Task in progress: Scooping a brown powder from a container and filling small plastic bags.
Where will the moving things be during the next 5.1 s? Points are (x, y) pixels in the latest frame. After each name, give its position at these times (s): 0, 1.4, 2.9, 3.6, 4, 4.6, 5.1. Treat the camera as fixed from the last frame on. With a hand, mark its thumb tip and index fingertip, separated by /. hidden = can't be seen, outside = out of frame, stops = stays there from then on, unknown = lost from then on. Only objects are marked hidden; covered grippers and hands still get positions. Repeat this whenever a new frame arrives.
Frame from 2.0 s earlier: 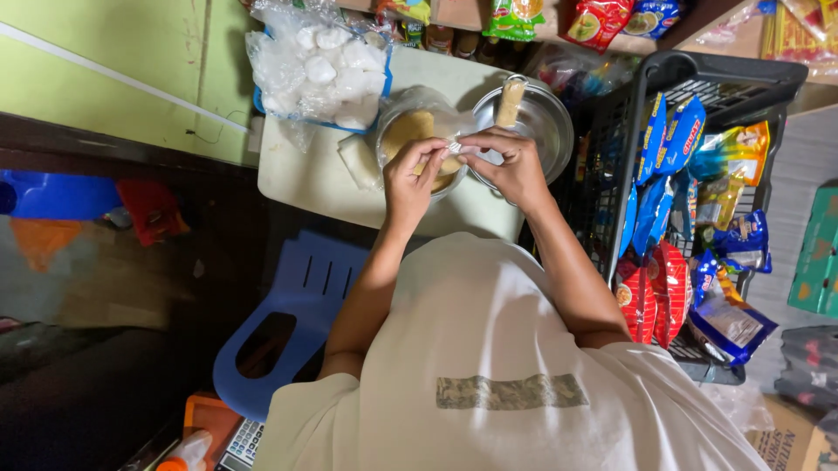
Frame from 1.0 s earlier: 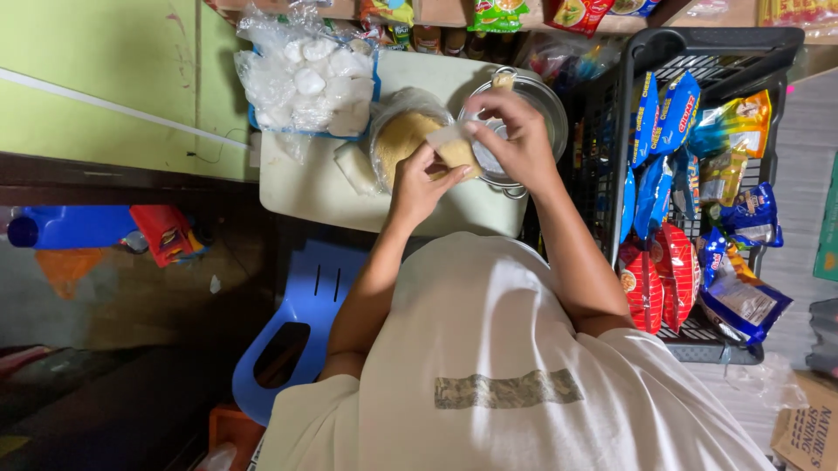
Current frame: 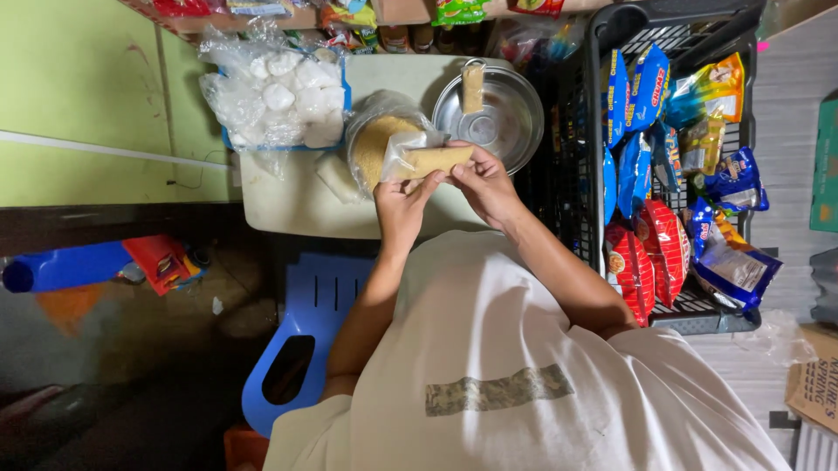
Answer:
small plastic bag filled with brown powder: (432, 160) (445, 157) (499, 91) (486, 82) stops
left hand: (438, 174)/(430, 155) (429, 184)/(421, 146) (503, 79)/(506, 59) (447, 59)/(435, 68) (331, 174)/(320, 164) (345, 188)/(345, 184) (318, 160)/(314, 158)
right hand: (457, 167)/(450, 146) (452, 153)/(451, 127) (496, 107)/(496, 104) (490, 119)/(484, 136) (449, 147)/(451, 139) (443, 152)/(447, 156) (436, 158)/(434, 157)

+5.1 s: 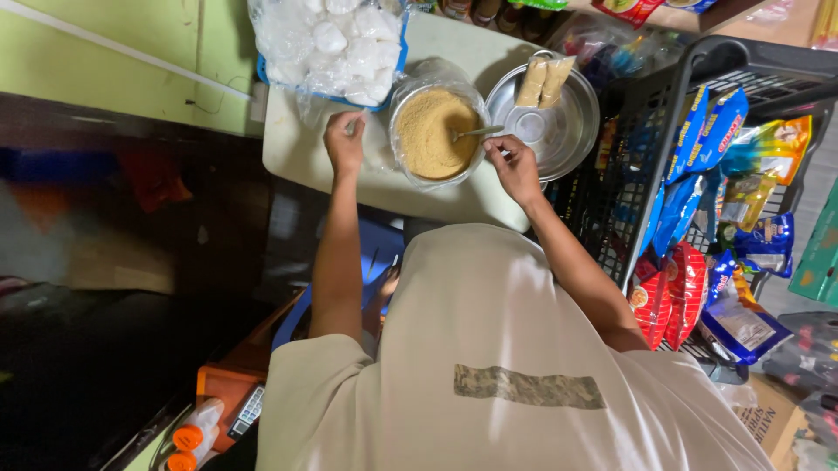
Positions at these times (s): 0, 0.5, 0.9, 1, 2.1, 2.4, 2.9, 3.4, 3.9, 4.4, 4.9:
small clear plastic bag: (351, 130) (359, 114) (456, 146) (475, 139) (471, 156) (471, 154) (463, 152) (450, 151) (440, 151) (438, 158) (401, 160)
left hand: (362, 117)/(358, 114) (341, 101)/(355, 102) (416, 125)/(445, 117) (425, 129)/(436, 122) (474, 166)/(468, 157) (472, 160)/(469, 152) (463, 162)/(459, 158) (453, 166)/(439, 157) (443, 163)/(430, 151) (434, 166)/(423, 154) (410, 156)/(397, 153)
right hand: (488, 146)/(485, 144) (480, 143)/(475, 147) (493, 124)/(476, 109) (506, 116)/(501, 99) (486, 142)/(498, 145) (488, 162)/(504, 131) (477, 162)/(483, 149) (470, 170)/(471, 156) (461, 168)/(462, 156) (452, 175)/(451, 157) (474, 129)/(483, 121)

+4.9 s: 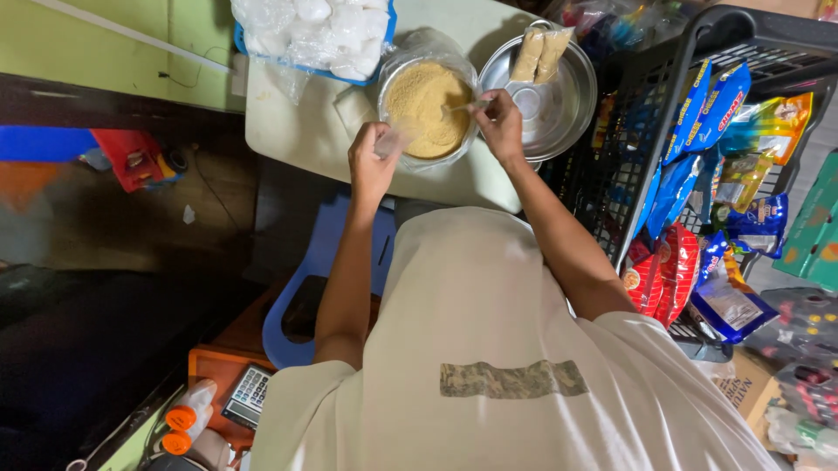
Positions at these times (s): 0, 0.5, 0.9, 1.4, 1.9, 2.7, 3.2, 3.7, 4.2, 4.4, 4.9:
small clear plastic bag: (393, 140) (395, 134) (407, 131) (410, 120) (413, 119) (406, 125) (413, 124) (409, 123) (408, 121) (412, 123) (415, 122)
metal spoon: (467, 106) (474, 83) (474, 100) (475, 84) (427, 121) (453, 94) (474, 81) (433, 113) (472, 104) (473, 108) (481, 88)
left hand: (403, 137)/(388, 132) (402, 133)/(386, 130) (409, 132)/(396, 123) (408, 124)/(398, 118) (424, 129)/(415, 108) (411, 133)/(399, 119) stops
right hand: (470, 107)/(480, 99) (484, 78)/(481, 76) (484, 91)/(478, 96) (510, 63)/(498, 72) (437, 118)/(432, 113) (464, 85)/(460, 88) (506, 61)/(497, 68) (448, 109)/(444, 107) (481, 96)/(477, 100) (482, 99)/(476, 105) (514, 67)/(504, 74)

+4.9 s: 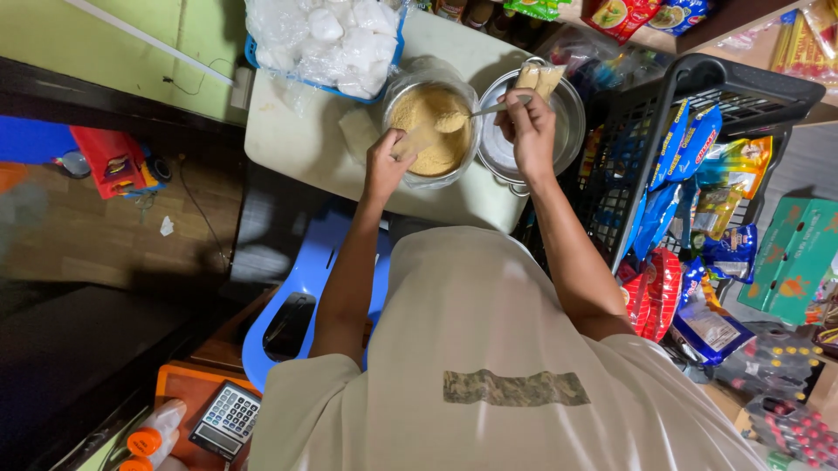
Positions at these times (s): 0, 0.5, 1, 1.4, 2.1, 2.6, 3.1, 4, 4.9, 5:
metal spoon: (481, 113) (446, 122) (475, 130) (471, 136) (448, 127) (474, 109) (463, 127) (439, 126) (469, 120) (475, 113)
right hand: (513, 95)/(502, 102) (469, 117)/(464, 116) (490, 121)/(487, 122) (492, 124)/(485, 129) (469, 115)/(462, 118) (501, 99)/(493, 104) (486, 117)/(479, 120) (461, 121)/(454, 118) (495, 106)/(487, 113) (504, 97)/(494, 104)

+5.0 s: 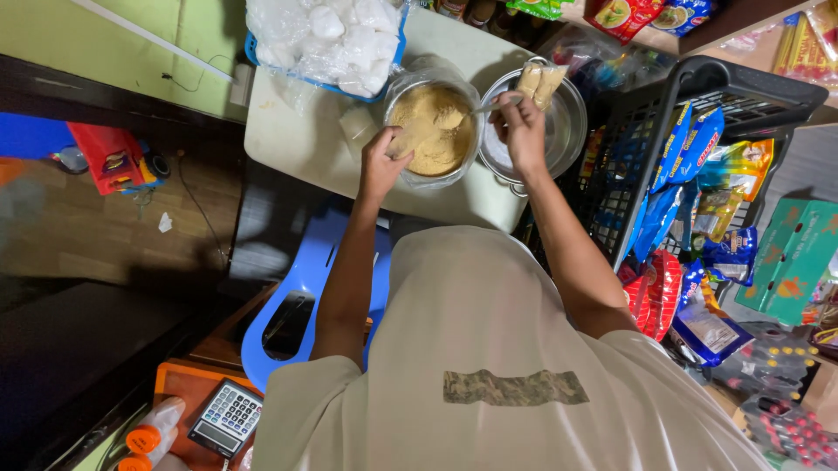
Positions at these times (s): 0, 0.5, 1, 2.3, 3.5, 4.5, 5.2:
small clear plastic bag: (410, 137) (409, 140) (404, 137) (409, 142) (406, 140) (407, 137) (456, 138)
metal spoon: (477, 111) (436, 129) (473, 99) (429, 137) (468, 125) (476, 114) hidden
left hand: (412, 151)/(401, 131) (418, 147)/(409, 128) (412, 148)/(399, 128) (419, 149)/(409, 131) (411, 150)/(400, 133) (417, 146)/(405, 126) (473, 153)/(453, 122)
right hand: (506, 96)/(496, 102) (453, 120)/(447, 118) (492, 93)/(487, 93) (444, 131)/(439, 127) (493, 113)/(485, 118) (500, 107)/(492, 110) (477, 129)/(473, 120)

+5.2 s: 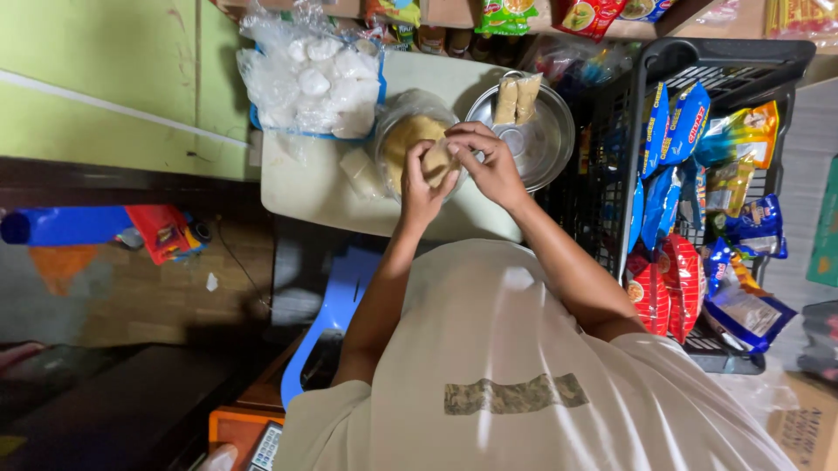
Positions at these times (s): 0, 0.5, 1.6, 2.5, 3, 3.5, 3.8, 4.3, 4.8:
small clear plastic bag: (436, 160) (459, 157) (468, 165) (491, 158) (487, 146) (484, 159) (491, 164) (483, 181) (509, 134)
left hand: (456, 170)/(431, 146) (466, 156)/(464, 147) (466, 152)/(467, 147) (489, 173)/(484, 141) (484, 170)/(474, 135) (470, 166)/(473, 140) (474, 175)/(480, 151) (466, 189)/(468, 164) (502, 120)/(500, 111)
right hand: (452, 148)/(447, 141) (476, 152)/(475, 111) (481, 160)/(480, 143) (515, 144)/(509, 145) (496, 170)/(496, 145) (503, 177)/(494, 156) (504, 173)/(490, 152) (488, 191)/(490, 174) (519, 150)/(521, 136)

